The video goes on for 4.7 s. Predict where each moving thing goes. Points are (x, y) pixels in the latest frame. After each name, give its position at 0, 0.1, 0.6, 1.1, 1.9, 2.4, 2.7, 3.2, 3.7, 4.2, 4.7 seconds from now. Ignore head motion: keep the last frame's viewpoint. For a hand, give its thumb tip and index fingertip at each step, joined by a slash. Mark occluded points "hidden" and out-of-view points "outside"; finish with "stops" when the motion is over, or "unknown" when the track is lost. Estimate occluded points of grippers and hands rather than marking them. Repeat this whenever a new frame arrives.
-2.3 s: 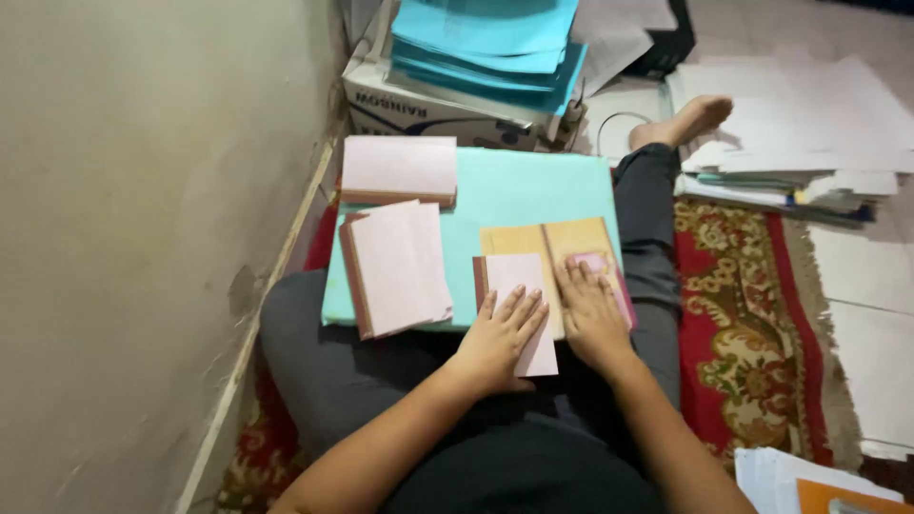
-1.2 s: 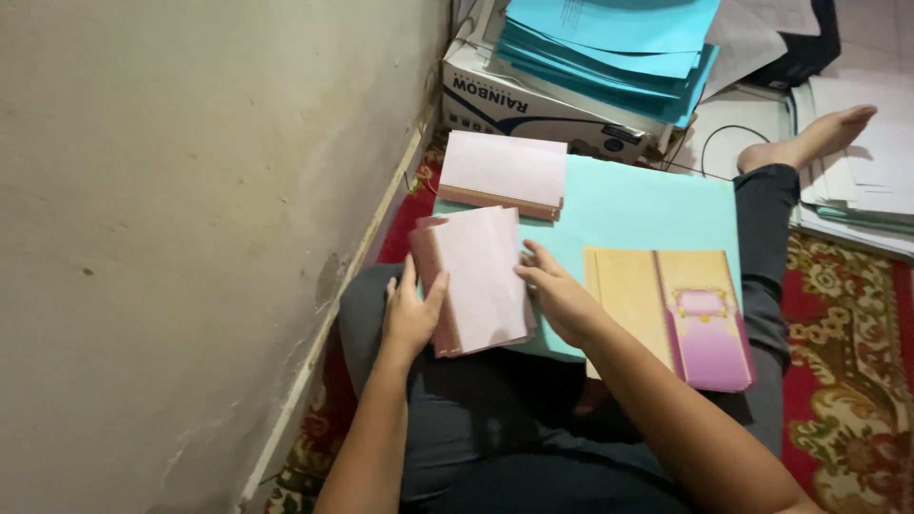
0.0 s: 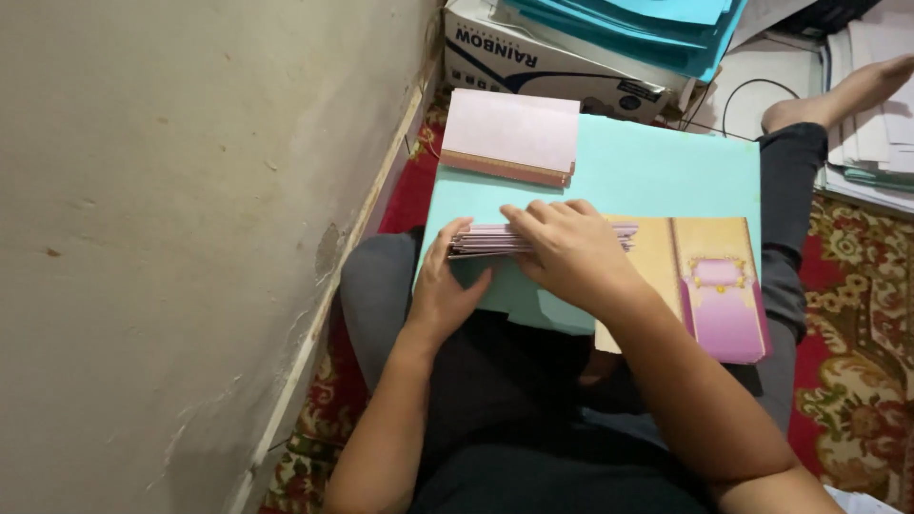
left hand: (490, 273)/(470, 219) (496, 257)/(476, 224) (485, 263)/(461, 224) (495, 263)/(463, 212) (485, 254)/(472, 232) (493, 262)/(478, 237) (499, 267)/(480, 235) (493, 255)/(475, 234) (503, 260)/(482, 224) (494, 252)/(479, 241) (489, 255)/(475, 242)
right hand: (523, 261)/(507, 217) (532, 261)/(522, 205) (568, 261)/(570, 233) (492, 269)/(485, 199) (571, 260)/(583, 237) (586, 262)/(590, 201) (533, 285)/(551, 204) (512, 247)/(517, 229) (515, 242)/(509, 232) (593, 230)/(589, 222) (566, 258)/(573, 208)

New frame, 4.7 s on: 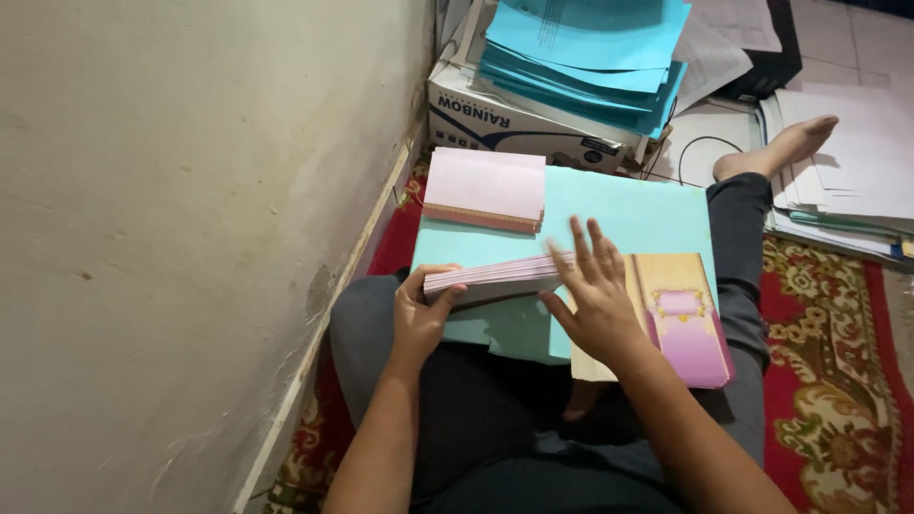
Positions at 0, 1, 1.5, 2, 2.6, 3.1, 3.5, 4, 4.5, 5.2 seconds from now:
stack of folded pink cards: (500, 278) (505, 285) (554, 291) (663, 299) (607, 295) (541, 251) (549, 234) (538, 256) (543, 263) (484, 256)
stack of folded pink cards: (484, 188) (484, 188) (484, 188) (488, 191) (478, 204) (485, 228) (498, 205) (530, 227) (536, 236) (480, 240)
left hand: (472, 286)/(459, 275) (479, 288)/(469, 279) (485, 217)/(487, 193) (496, 198)/(486, 159) (485, 201)/(451, 187) (474, 216)/(465, 210) (513, 277)/(483, 217) (517, 281)/(477, 220) (532, 295)/(499, 227) (482, 266)/(495, 240)
right hand: (542, 289)/(544, 243) (559, 280)/(556, 268) (583, 295)/(580, 272) (681, 276)/(659, 260) (628, 270)/(614, 259) (561, 233)/(558, 223) (555, 234)/(579, 196) (544, 284)/(552, 237) (559, 287)/(570, 206) (559, 275)/(574, 219)

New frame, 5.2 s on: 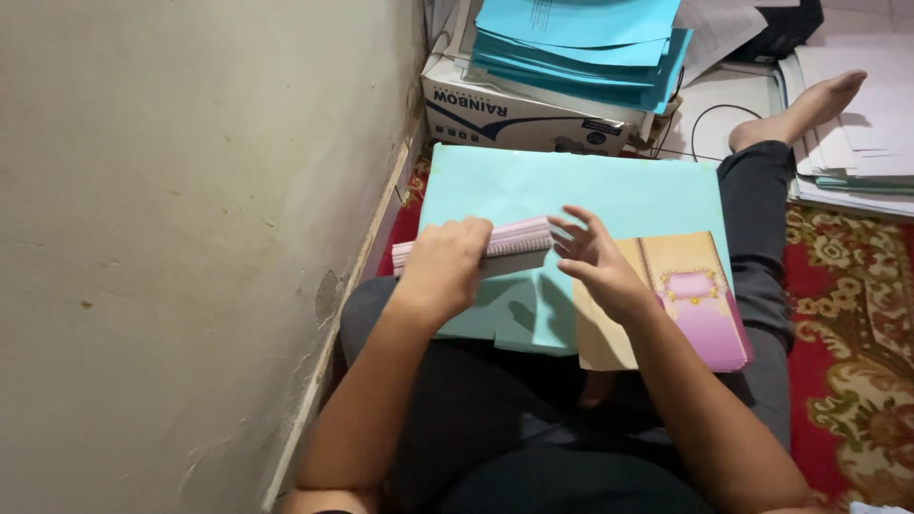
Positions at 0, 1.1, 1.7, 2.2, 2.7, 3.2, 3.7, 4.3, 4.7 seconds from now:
stack of folded pink cards: (476, 253) (476, 260) (489, 182) (492, 177) stops
left hand: (476, 263)/(486, 236) (444, 280)/(424, 240) (455, 176)/(430, 168) (480, 165)/(475, 142) (487, 164)/(476, 141) (472, 216)/(492, 126) (479, 221)/(490, 119) (595, 478)/(593, 466) outside/(621, 452)
right hand: (554, 267)/(567, 208) (517, 263)/(526, 226) (518, 176)/(524, 169) (516, 176)/(550, 155) (476, 191)/(503, 146) (506, 219)/(494, 136) (509, 217)/(490, 128) (708, 317)/(705, 275) (688, 336)/(738, 302)

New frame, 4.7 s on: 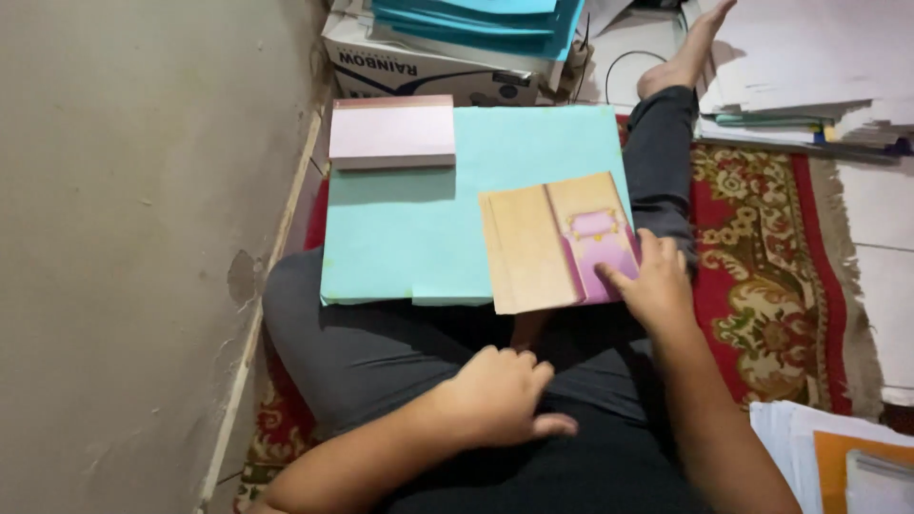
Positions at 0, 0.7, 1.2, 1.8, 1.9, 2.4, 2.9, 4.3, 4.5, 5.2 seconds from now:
yellow and pink printed card: (560, 243) (556, 237) (548, 237) (522, 246) (520, 246) (522, 247) (522, 246) (531, 248) stops
left hand: (578, 430)/(538, 381) (557, 259)/(555, 231) (546, 275)/(541, 250) (539, 256)/(540, 223) (536, 255)/(537, 220) (536, 254)/(534, 217) (536, 254)/(532, 213) (537, 245)/(534, 204) stops
right hand: (601, 269)/(643, 232) (595, 263)/(633, 232) (577, 267)/(550, 250) (578, 275)/(543, 258) (570, 263)/(540, 235) (541, 242)/(543, 203) (555, 282)/(553, 241) (544, 223)/(537, 188) (556, 264)/(551, 224) (543, 204)/(557, 165)

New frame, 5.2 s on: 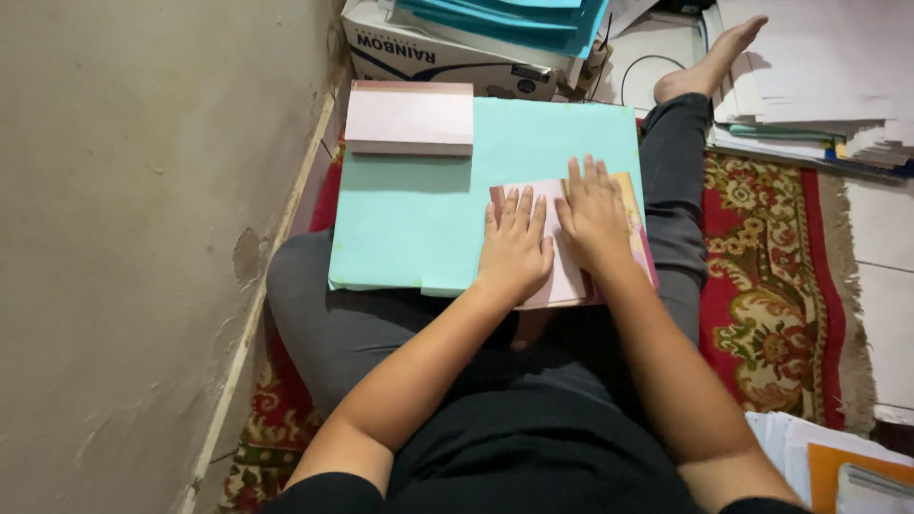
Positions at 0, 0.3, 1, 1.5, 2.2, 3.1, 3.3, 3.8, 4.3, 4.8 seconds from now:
yellow and pink printed card: (538, 244) (480, 244) (418, 241) stops
yellow and pink printed card: hidden (577, 238) (577, 238) (577, 238) (574, 237) (535, 243) stops
left hand: (548, 243)/(542, 200) (483, 240)/(477, 203) (473, 285)/(470, 246) (577, 249)/(575, 215) (579, 258)/(571, 216) (558, 247)/(555, 213) (558, 247)/(555, 212) (555, 245)/(545, 205) stops
right hand: (557, 200)/(573, 163) (566, 223)/(584, 192) (564, 224)/(584, 191) (576, 225)/(587, 196) (645, 231)/(659, 207) (584, 274)/(567, 243) (574, 244)/(558, 206) (578, 262)/(560, 220) (581, 283)/(569, 237) (568, 226)/(560, 186)

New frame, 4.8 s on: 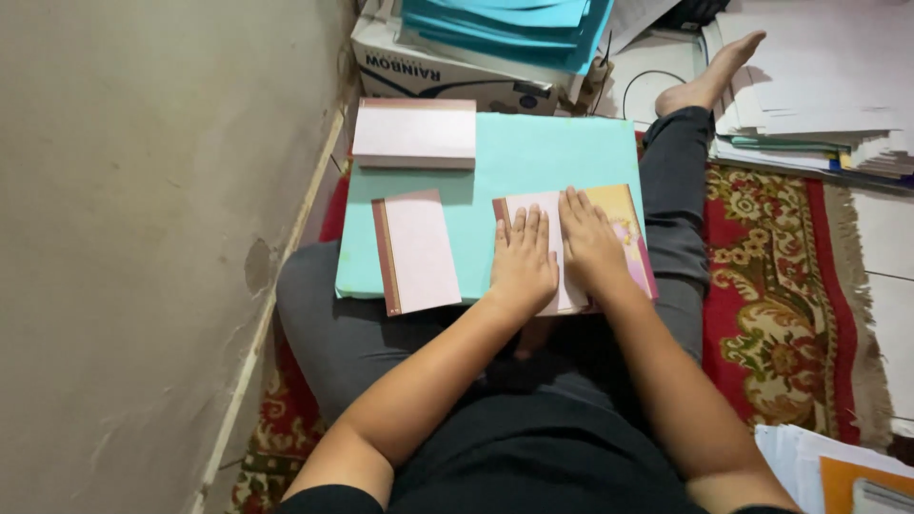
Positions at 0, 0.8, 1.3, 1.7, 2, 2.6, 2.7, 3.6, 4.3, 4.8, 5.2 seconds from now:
yellow and pink printed card: (536, 254) (536, 256) (533, 250) (532, 249) (531, 251) (534, 253) (535, 250) (416, 252) stops
yellow and pink printed card: hidden hidden hidden hidden hidden hidden hidden (574, 248) (574, 248) (578, 243) (551, 246)
left hand: (555, 253)/(545, 216) (569, 232)/(568, 199) (567, 245)/(561, 206) (560, 240)/(552, 203) (557, 235)/(554, 198) (558, 219)/(557, 187) (558, 219)/(557, 187) (444, 288)/(457, 256) (576, 272)/(571, 231) (574, 275)/(569, 230) (526, 227)/(542, 200)
right hand: (569, 236)/(560, 198) (588, 291)/(578, 250) (573, 247)/(563, 213) (576, 266)/(561, 228) (570, 239)/(558, 199) (573, 252)/(564, 211) (580, 269)/(571, 228) (588, 278)/(582, 239) (604, 276)/(658, 242) (597, 271)/(608, 232) (569, 282)/(563, 256)

